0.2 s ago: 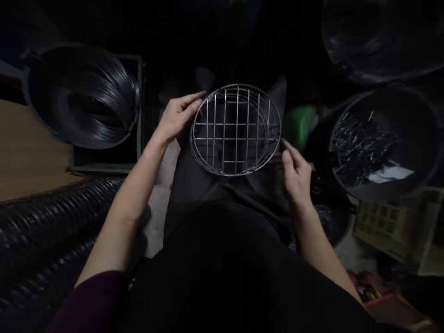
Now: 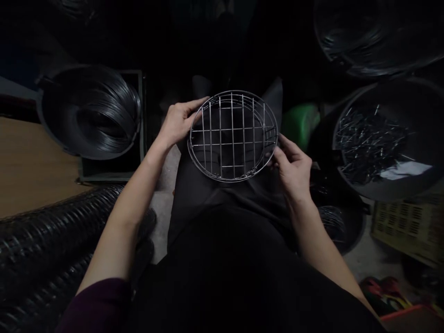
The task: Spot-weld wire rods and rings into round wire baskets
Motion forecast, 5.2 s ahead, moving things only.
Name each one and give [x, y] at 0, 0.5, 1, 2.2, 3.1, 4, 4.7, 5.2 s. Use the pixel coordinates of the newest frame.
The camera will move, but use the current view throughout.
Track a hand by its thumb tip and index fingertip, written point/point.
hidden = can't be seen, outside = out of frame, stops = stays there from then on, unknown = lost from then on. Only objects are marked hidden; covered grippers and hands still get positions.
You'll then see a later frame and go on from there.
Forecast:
round wire basket: [233, 136] [232, 133] [235, 137] hidden [236, 126] [235, 133] [228, 99] [236, 62]
short wire rods: hidden hidden hidden [357, 107] [381, 94] [279, 146] [228, 106] [234, 73]
right hand: [272, 144]/[275, 131] [263, 147]/[265, 135] [238, 181]/[269, 150] [364, 109]/[359, 107] [375, 93]/[372, 93] [285, 143]/[282, 144] [229, 124]/[225, 108] [238, 87]/[227, 83]

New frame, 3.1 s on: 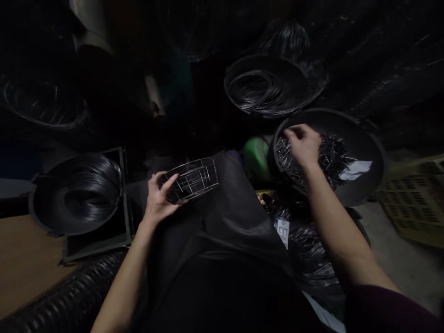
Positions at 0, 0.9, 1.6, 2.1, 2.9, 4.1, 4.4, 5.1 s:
round wire basket: [190, 181] [195, 185] [171, 169] [167, 148] [160, 135] [153, 126] [154, 125] [163, 150]
short wire rods: [287, 132] [230, 188] [173, 174] [168, 156] [160, 137] [160, 117] [208, 149] [167, 150]
left hand: [186, 199]/[177, 176] [190, 201]/[180, 174] [170, 190]/[159, 161] [164, 171]/[150, 140] [158, 155]/[143, 125] [148, 130]/[129, 103] [140, 146]/[114, 124] [163, 165]/[151, 142]
right hand: [283, 133]/[282, 132] [231, 186]/[233, 185] [177, 187]/[171, 176] [172, 163]/[165, 162] [166, 148]/[159, 146] [163, 109]/[169, 111] [207, 145]/[208, 155] [168, 156]/[167, 151]

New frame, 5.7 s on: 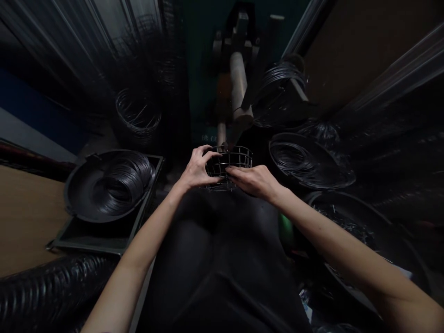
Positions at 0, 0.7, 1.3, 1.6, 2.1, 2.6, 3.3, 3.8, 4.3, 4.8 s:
round wire basket: [227, 168] [223, 163] [226, 156] [220, 148] [217, 146] [216, 146] [217, 147] [220, 172] [222, 182] [227, 172]
short wire rods: [228, 167] [238, 160] hidden hidden hidden hidden hidden hidden hidden hidden
short wire rods: hidden hidden hidden hidden hidden [343, 211] [324, 209] [285, 192] [226, 185] [229, 173]
left hand: [220, 179]/[220, 156] [220, 166]/[217, 146] [220, 159]/[211, 122] [207, 174]/[195, 138] [202, 175]/[194, 141] [201, 175]/[192, 142] [201, 174]/[192, 143] [205, 187]/[188, 156] [215, 194]/[217, 174] [219, 184]/[220, 162]
right hand: [231, 176]/[224, 169] [238, 163]/[237, 163] [265, 150]/[265, 142] [340, 209]/[337, 207] [327, 210]/[327, 212] [348, 208]/[343, 206] [325, 210]/[326, 207] [292, 202]/[289, 199] [231, 195]/[225, 186] [234, 182]/[226, 177]

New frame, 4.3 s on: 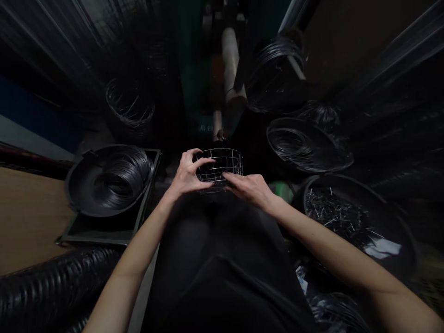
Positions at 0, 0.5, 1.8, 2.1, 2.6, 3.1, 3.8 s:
round wire basket: [219, 170] [223, 160] [220, 146] [217, 143] [215, 163] [223, 163] [225, 155]
short wire rods: [223, 173] [226, 161] [232, 142] [265, 171] [245, 177] [222, 164] [224, 152]
left hand: [212, 183]/[213, 162] [216, 173]/[216, 150] [215, 146]/[211, 124] [204, 160]/[191, 125] [207, 174]/[197, 144] [216, 173]/[215, 153] [217, 164]/[215, 142]
right hand: [228, 183]/[222, 174] [231, 170]/[223, 165] [235, 139]/[235, 140] [269, 166]/[260, 175] [247, 189]/[243, 181] [229, 175]/[221, 166] [229, 162]/[222, 157]

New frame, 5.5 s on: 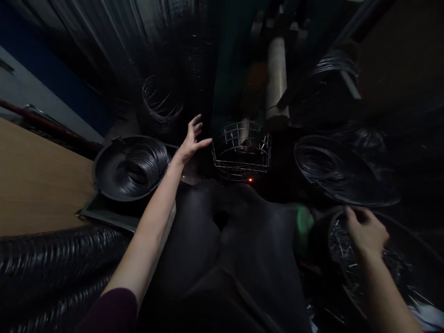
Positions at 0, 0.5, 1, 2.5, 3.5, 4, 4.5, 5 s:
round wire basket: [241, 151] [247, 144] [245, 143] [244, 169] [242, 165] [238, 157] [237, 152] [232, 169]
short wire rods: hidden hidden [333, 219] [244, 170] [245, 159] [255, 154] [280, 169] [270, 208]
left hand: [212, 141]/[201, 115] [220, 165]/[216, 134] [217, 165]/[210, 133] [232, 181]/[237, 158] [235, 171]/[238, 149] [237, 158]/[236, 137] [226, 160]/[216, 122] [218, 176]/[213, 147]
right hand: [341, 197]/[333, 195] [331, 224]/[331, 223] [330, 219]/[331, 219] [248, 180]/[240, 173] [248, 169]/[243, 162] [255, 156]/[255, 156] [292, 169]/[277, 173] [270, 216]/[266, 204]

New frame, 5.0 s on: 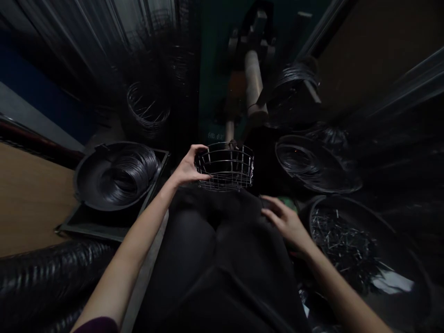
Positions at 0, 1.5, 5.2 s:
round wire basket: [224, 167] [230, 164] outside
short wire rods: [262, 202] [234, 158] hidden
left hand: [212, 175]/[205, 148] [225, 171]/[228, 150] outside
right hand: [262, 209]/[258, 199] [238, 168]/[233, 163] unknown

